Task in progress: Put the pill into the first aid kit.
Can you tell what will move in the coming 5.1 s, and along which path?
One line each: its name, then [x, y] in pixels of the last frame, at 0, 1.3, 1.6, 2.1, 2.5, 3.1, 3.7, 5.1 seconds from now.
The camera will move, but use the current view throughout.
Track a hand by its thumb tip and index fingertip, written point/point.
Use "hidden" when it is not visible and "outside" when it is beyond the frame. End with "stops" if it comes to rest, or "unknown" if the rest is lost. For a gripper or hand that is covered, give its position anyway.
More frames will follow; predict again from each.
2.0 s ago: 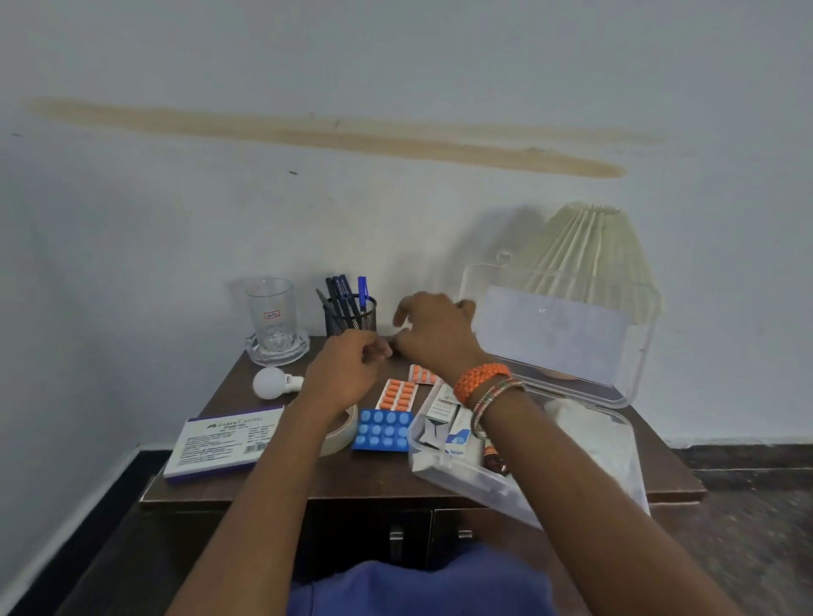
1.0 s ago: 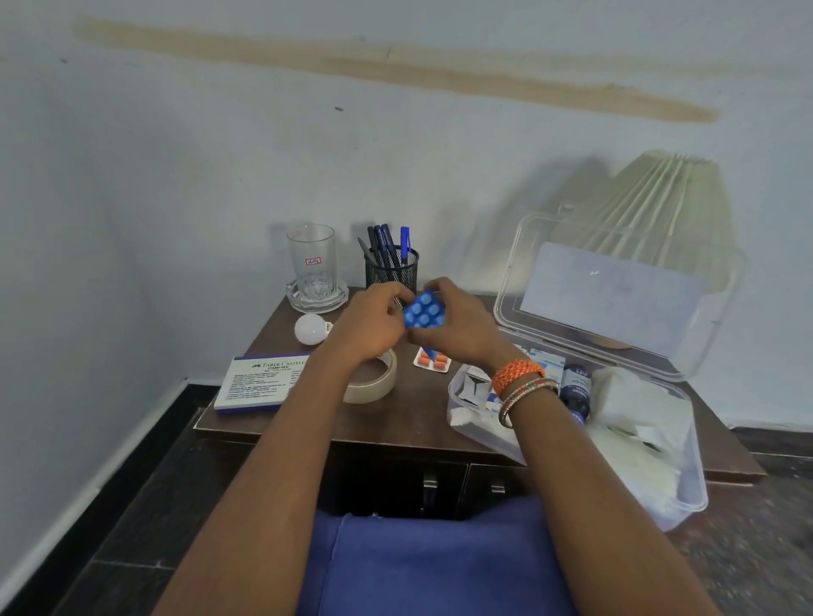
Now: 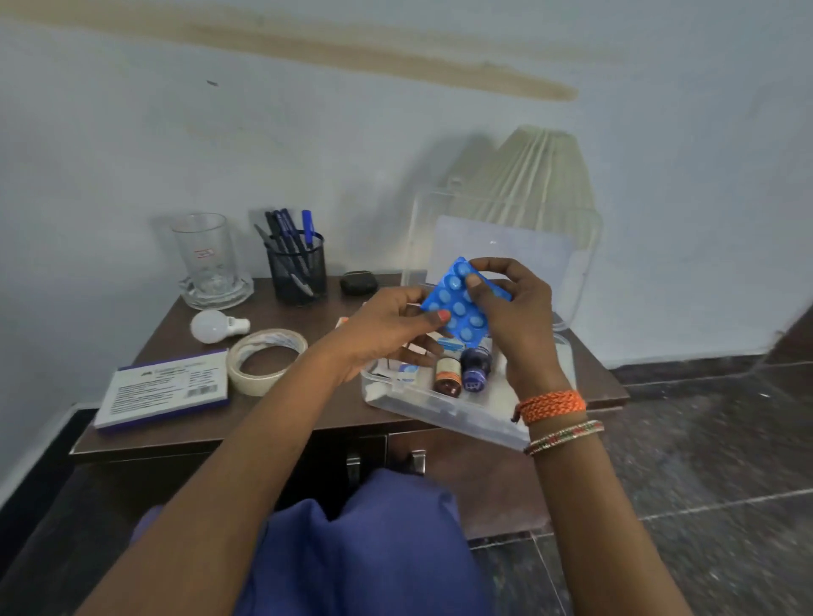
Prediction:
blue pill blister pack: [465, 302] [500, 390] stops
orange pill blister pack: [343, 323] [343, 323] [343, 323] [340, 334] [338, 330] [337, 326] [335, 260] [513, 421]
left hand: [447, 315]/[455, 309] [454, 344]/[469, 350] [348, 313]/[360, 310] [293, 320]/[309, 317] [301, 317]/[315, 312] [301, 319]/[311, 303] [307, 270]/[306, 266] [395, 321]/[408, 317]
right hand: [469, 276]/[469, 267] [499, 324]/[492, 319] [392, 285]/[383, 271] [334, 340]/[335, 315] [331, 335]/[336, 301] [327, 337]/[330, 290] [341, 244]/[340, 242] [483, 307]/[477, 306]

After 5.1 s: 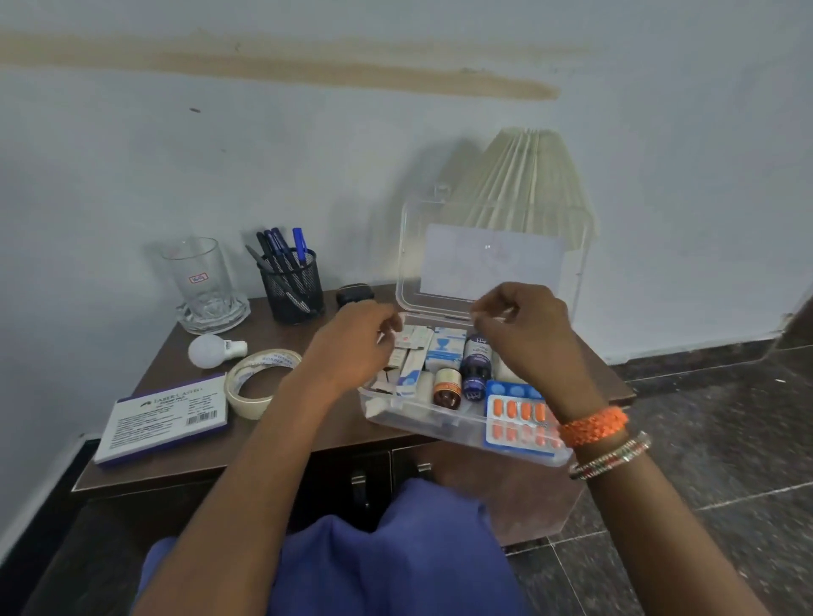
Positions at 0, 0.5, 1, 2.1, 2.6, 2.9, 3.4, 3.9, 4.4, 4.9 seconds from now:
orange pill blister pack: hidden [372, 323] [374, 327] [483, 336] [517, 422] [523, 419] stops
clear plastic first aid box: [467, 384] [467, 384] [467, 384] [467, 384] [467, 384] [467, 384] [474, 379] [468, 376] [463, 373] [445, 351]
left hand: [391, 334]/[403, 329] [307, 331]/[321, 329] [299, 320]/[311, 321] [452, 310]/[460, 328] [489, 391]/[480, 397] [472, 358]/[472, 365] [426, 315]/[434, 313] [377, 339]/[385, 322] [371, 357]/[379, 351] [359, 359]/[361, 350]
right hand: [477, 315]/[471, 314] [361, 307]/[359, 296] [367, 313]/[363, 311] [486, 316]/[470, 301] [504, 398]/[502, 397] [548, 321]/[547, 309] [565, 296]/[558, 289] [574, 348]/[564, 334] [571, 367]/[559, 357] [532, 329]/[513, 325]

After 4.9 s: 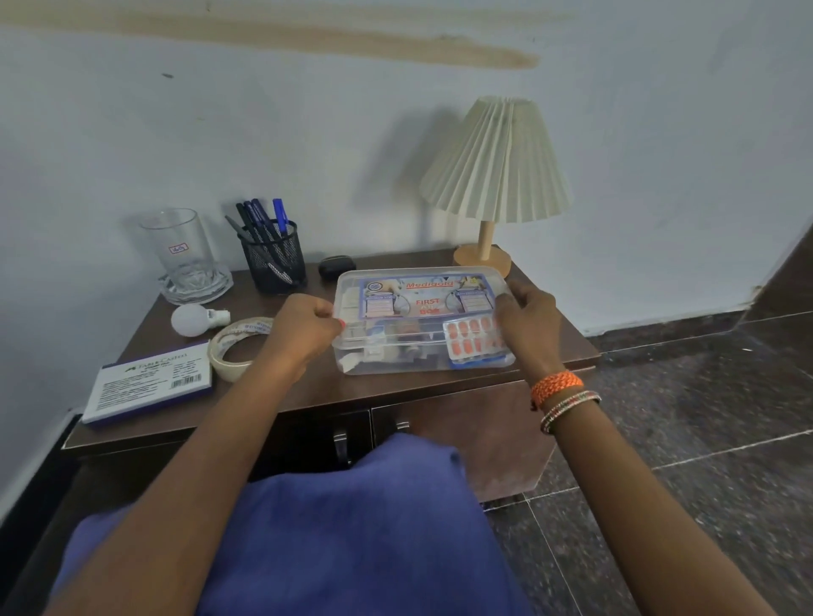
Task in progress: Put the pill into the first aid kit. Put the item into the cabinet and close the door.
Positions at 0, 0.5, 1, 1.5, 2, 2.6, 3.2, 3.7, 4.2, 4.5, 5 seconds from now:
clear plastic first aid box: [423, 318] [422, 315] [425, 316] [423, 315] [427, 313] [465, 310] [498, 305] [498, 307] [500, 314] stops
left hand: [339, 324]/[341, 316] [371, 355]/[383, 314] [371, 347]/[383, 315] [373, 344]/[386, 313] [366, 348]/[378, 313] [428, 344]/[424, 324] [460, 335]/[462, 315] [388, 330]/[398, 307] [360, 437]/[379, 413] [366, 424]/[373, 399] [374, 442]/[369, 405]
right hand: [504, 293]/[487, 291] [486, 345]/[487, 317] [492, 353]/[487, 316] [466, 347]/[462, 319] [421, 321]/[413, 313] [465, 351]/[457, 331] [511, 346]/[493, 317] [463, 351]/[454, 295] [422, 420]/[412, 396] [407, 423]/[413, 414] [389, 446]/[399, 425]

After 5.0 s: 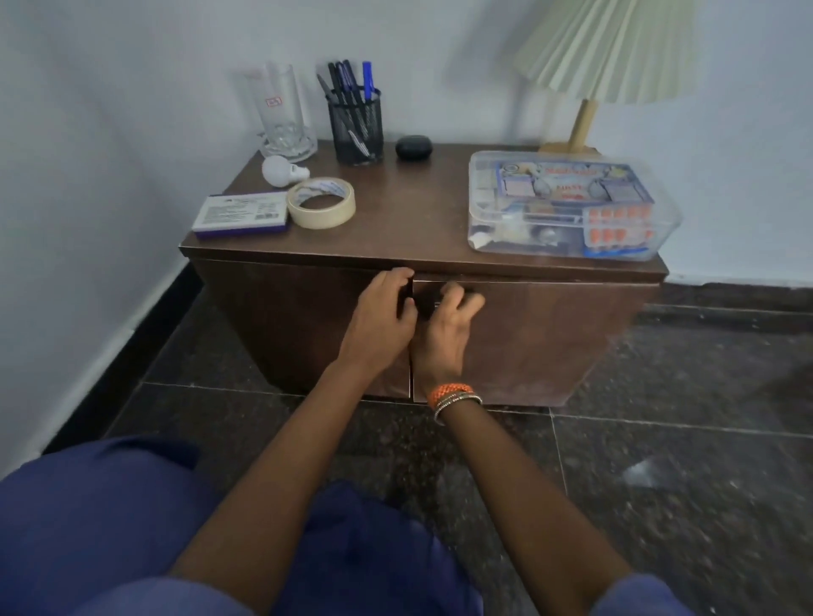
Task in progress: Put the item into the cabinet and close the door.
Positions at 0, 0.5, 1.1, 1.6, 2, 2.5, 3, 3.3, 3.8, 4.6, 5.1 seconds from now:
brown cabinet door with metal handle: [527, 340] [517, 353] [534, 405] [660, 446] [692, 441] stops
brown cabinet door with metal handle: [311, 324] [311, 324] [311, 324] [311, 324] [311, 324] [335, 332] [316, 372] [312, 388] [256, 414] [181, 400] [178, 346]
left hand: [408, 300]/[412, 269] [399, 335]/[423, 304] [444, 398]/[488, 413] [590, 379]/[604, 318] [527, 333]/[553, 308] [330, 281]/[304, 270] [305, 306]/[275, 313] [292, 323]/[277, 317] [234, 365]/[234, 348] [134, 306]/[136, 300] [326, 177]/[340, 157]
right hand: [421, 305]/[435, 294] [436, 338]/[455, 313] [547, 340]/[598, 335] [701, 396]/[687, 355] [640, 358]/[661, 313] [382, 288]/[392, 280] [361, 344]/[358, 372] [262, 306]/[198, 295] [216, 330]/[215, 317] [163, 318]/[147, 294] [369, 172]/[359, 163]

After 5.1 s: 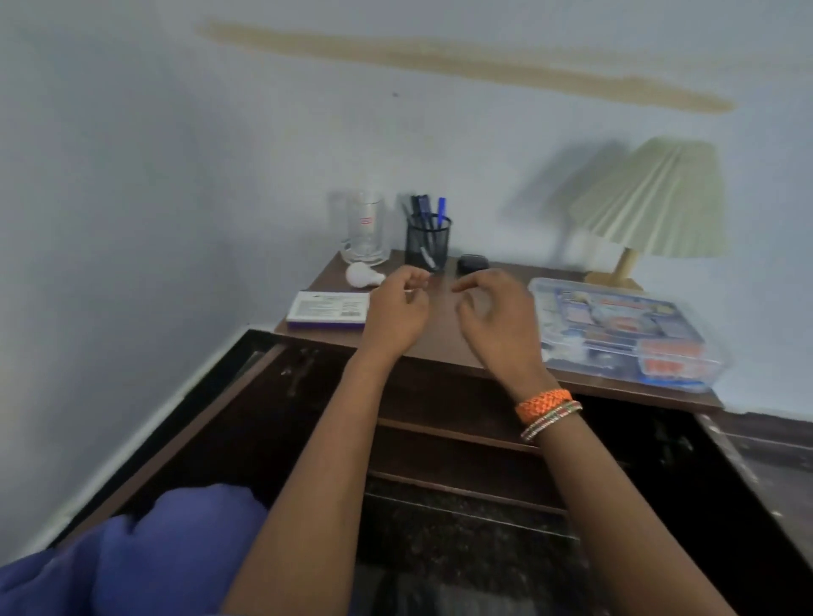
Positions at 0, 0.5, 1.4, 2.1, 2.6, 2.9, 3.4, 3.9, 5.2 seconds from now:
clear plastic first aid box: [622, 333] [627, 331] [589, 326] [545, 483] [538, 435] [541, 423] [549, 413] [551, 409] [554, 409]
left hand: [418, 293]/[431, 278] [547, 339]/[525, 320] [505, 306]/[500, 317] [466, 469]/[464, 473] [482, 443]/[472, 426] [490, 464]/[478, 401] [486, 463]/[486, 400] [480, 470]/[481, 411] [280, 313]/[281, 286]
right hand: [463, 296]/[454, 288] [706, 348]/[761, 358] [665, 349]/[694, 351] [632, 539]/[627, 523] [608, 451]/[609, 450] [537, 462]/[568, 424] [569, 441]/[577, 405] [587, 439]/[575, 409] [316, 325]/[330, 293]

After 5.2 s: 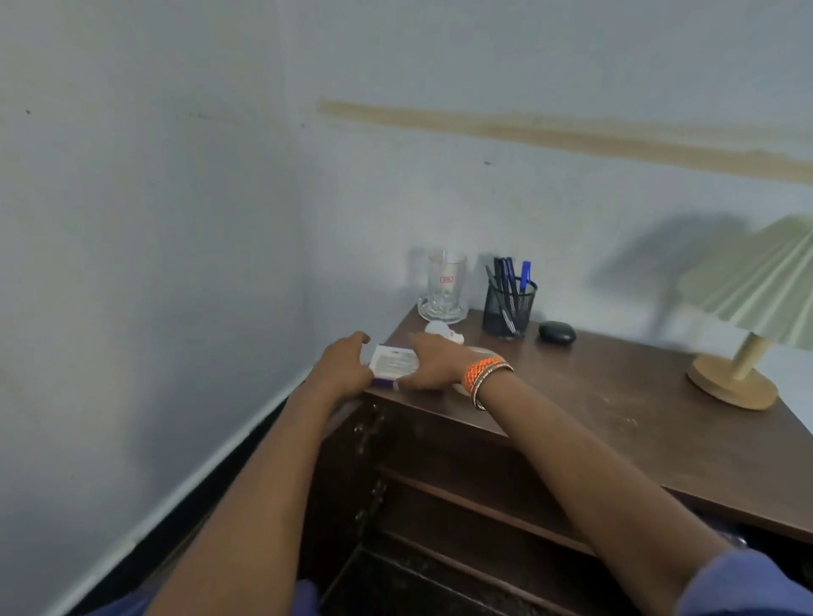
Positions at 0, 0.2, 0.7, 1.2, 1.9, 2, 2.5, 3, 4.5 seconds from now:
flat white and purple box: [399, 366] [404, 368] [390, 366] [435, 514] [497, 479] stops
roll of masking tape: [483, 354] [483, 354] [483, 354] [483, 354] [483, 354] [483, 354] [483, 354] [483, 354] [472, 375]
left hand: [363, 369]/[365, 340] [360, 378]/[361, 350] [342, 358]/[350, 335] [386, 430]/[387, 435] [442, 526]/[436, 465] [443, 523]/[439, 467] [450, 529]/[449, 479] [463, 443]/[466, 457] [442, 367]/[439, 354]
right hand: [395, 384]/[410, 351] [387, 386]/[401, 358] [372, 384]/[385, 352] [416, 544]/[416, 461] [483, 495]/[492, 444] [485, 493]/[494, 445] [484, 488]/[489, 439] [498, 483]/[477, 466] [454, 391]/[481, 357]

